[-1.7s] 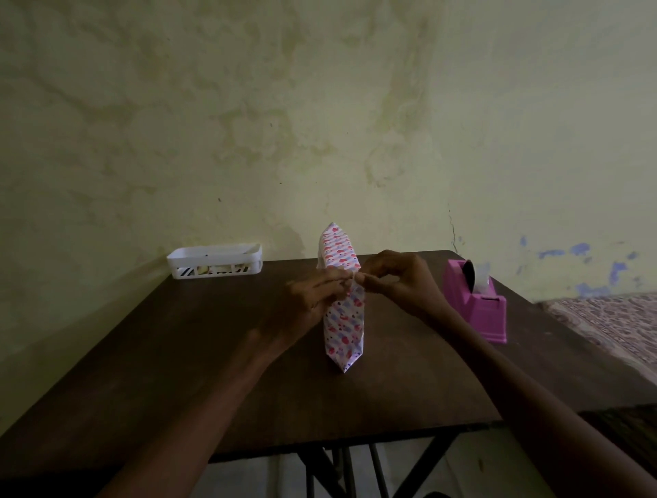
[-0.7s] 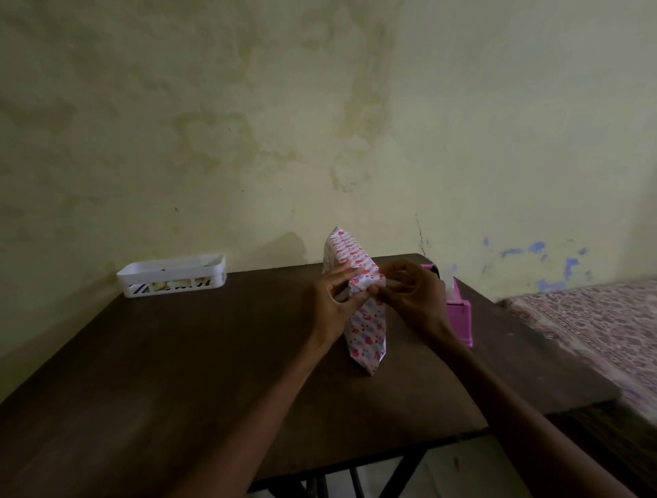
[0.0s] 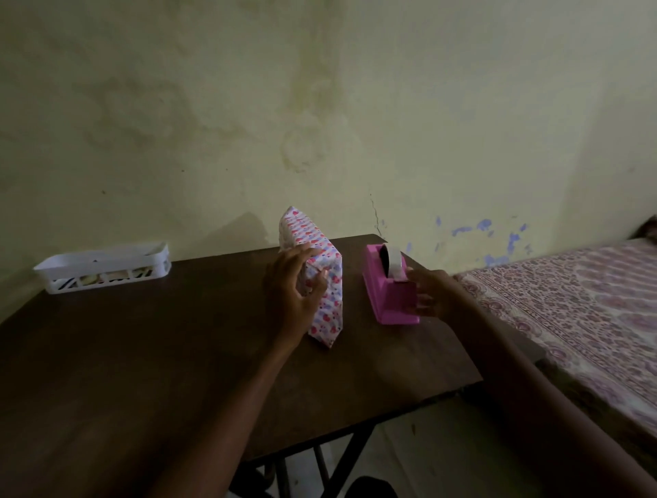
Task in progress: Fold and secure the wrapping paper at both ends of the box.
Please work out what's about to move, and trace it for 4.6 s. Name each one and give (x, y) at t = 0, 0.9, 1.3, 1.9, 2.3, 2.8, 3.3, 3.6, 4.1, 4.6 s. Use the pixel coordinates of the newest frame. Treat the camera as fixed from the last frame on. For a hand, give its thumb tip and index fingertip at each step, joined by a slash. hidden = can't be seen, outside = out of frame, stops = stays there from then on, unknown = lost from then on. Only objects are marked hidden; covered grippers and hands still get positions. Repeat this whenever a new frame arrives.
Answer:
right hand: (403, 274)/(404, 281) (397, 277)/(400, 281) (402, 286)/(401, 284) (400, 292)/(407, 296) (416, 314)/(417, 320) (357, 298)/(348, 295) (348, 289)/(338, 286) (336, 278)/(328, 280) (329, 268)/(327, 272) (323, 266)/(324, 272)

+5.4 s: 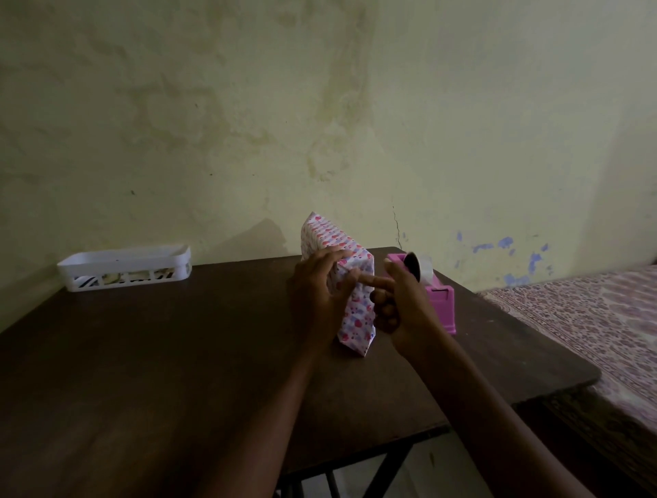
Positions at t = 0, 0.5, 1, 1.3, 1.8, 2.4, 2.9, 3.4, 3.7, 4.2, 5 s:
left hand: (357, 267)/(341, 249) (361, 268)/(347, 252) (356, 268)/(346, 252) (357, 267)/(348, 253) (358, 268)/(347, 253) (358, 266)/(348, 252) (355, 267)/(349, 252) (369, 273)/(348, 253) stops
right hand: (387, 264)/(359, 279) (385, 279)/(363, 275) (383, 281)/(377, 282) (373, 284)/(377, 279) (367, 277)/(371, 279) (371, 281)/(372, 287) (356, 278)/(375, 267) (434, 273)/(424, 265) (436, 272)/(442, 293) (437, 281)/(430, 287) (441, 298)/(437, 298)

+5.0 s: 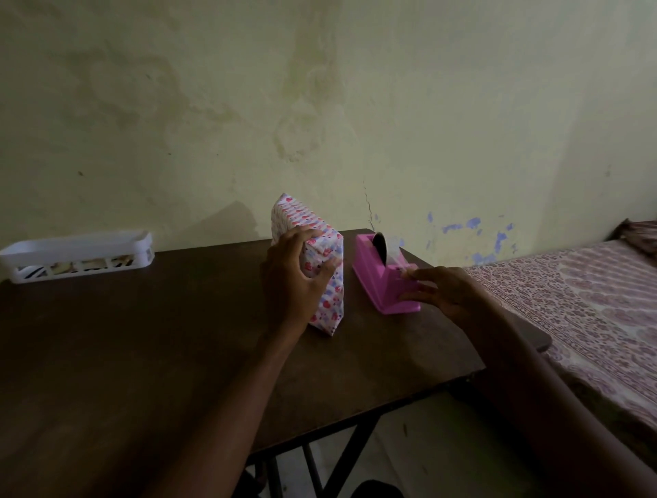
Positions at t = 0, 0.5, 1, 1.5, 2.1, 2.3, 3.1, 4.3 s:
left hand: (336, 256)/(313, 232) (336, 256)/(313, 233) (338, 256)/(313, 234) (322, 245)/(316, 230) (302, 244)/(315, 229) (304, 242)/(316, 230) (317, 245)/(317, 235) (313, 233)/(316, 232)
right hand: (407, 276)/(404, 276) (403, 287)/(406, 288) (410, 282)/(410, 279) (397, 276)/(395, 277) (324, 257)/(318, 269) (324, 254)/(318, 266) (322, 267)/(336, 292) (395, 265)/(400, 266)

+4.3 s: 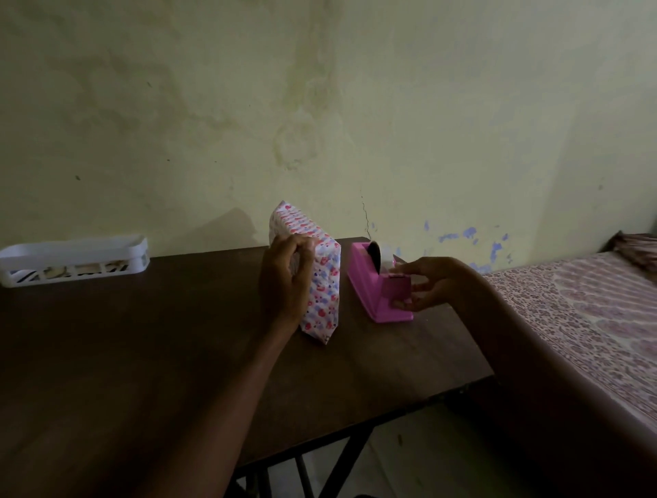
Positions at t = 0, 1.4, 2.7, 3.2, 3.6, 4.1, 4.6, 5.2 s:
box wrapped in heart-patterned paper: (311, 271) (311, 272) (242, 290) (239, 294) stops
left hand: (309, 241)/(312, 241) (314, 246)/(310, 241) (258, 287)/(244, 241) (235, 276)/(231, 255) (233, 276)/(237, 271) (222, 278)/(233, 263) (221, 280)/(230, 264) (229, 272)/(223, 256)
right hand: (390, 275)/(395, 276) (404, 294)/(402, 303) (266, 264)/(279, 207) (253, 274)/(276, 217) (257, 271)/(265, 241) (259, 278)/(265, 250) (263, 286)/(260, 245) (242, 287)/(268, 234)

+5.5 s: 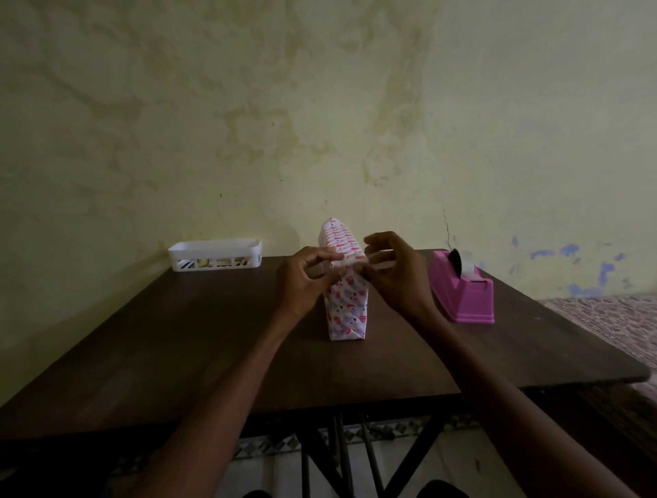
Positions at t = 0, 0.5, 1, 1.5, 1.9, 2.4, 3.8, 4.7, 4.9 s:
left hand: (345, 268)/(339, 253) (341, 271)/(337, 256) (340, 269)/(335, 255) (337, 269)/(335, 256) (337, 270)/(336, 256) (337, 271)/(336, 256) (350, 277)/(339, 261) (341, 247)/(329, 247) (343, 251)/(340, 259)
right hand: (358, 265)/(368, 242) (372, 287)/(367, 283) (355, 283)/(352, 268) (353, 285)/(356, 269) (355, 286)/(383, 253) (353, 284)/(384, 253) (348, 290)/(361, 283) (379, 263)/(363, 274) (374, 243)/(357, 257)

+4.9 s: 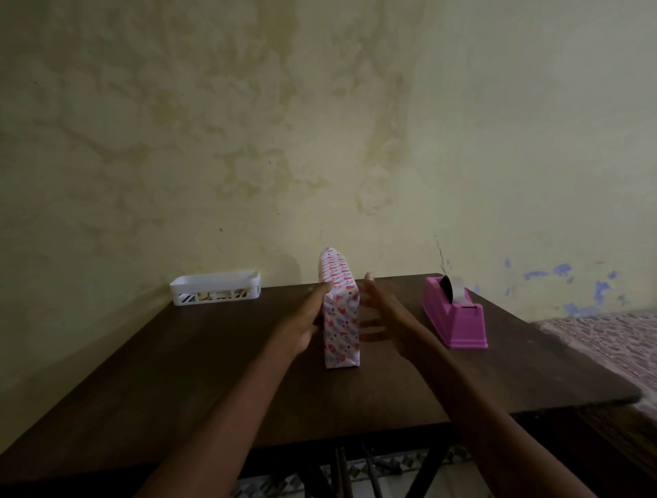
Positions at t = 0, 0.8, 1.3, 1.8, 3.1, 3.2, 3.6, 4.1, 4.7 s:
box wrapped in heart-patterned paper: (340, 308) (324, 281) (351, 285) (353, 284) (391, 303) (396, 302) (403, 302) (400, 307) (400, 308)
left hand: (337, 283)/(334, 289) (310, 258)/(289, 259) (336, 258)/(318, 251) (332, 267)/(317, 253) (380, 304)/(355, 285) (384, 304)/(360, 285) (393, 303)/(369, 286) (388, 308)/(365, 285) (386, 309)/(362, 285)
right hand: (365, 275)/(350, 288) (364, 308)/(364, 280) (381, 252)/(370, 249) (380, 268)/(382, 253) (431, 301)/(440, 274) (437, 309)/(442, 288) (434, 304)/(445, 289) (472, 295)/(470, 315) (467, 326)/(464, 305)

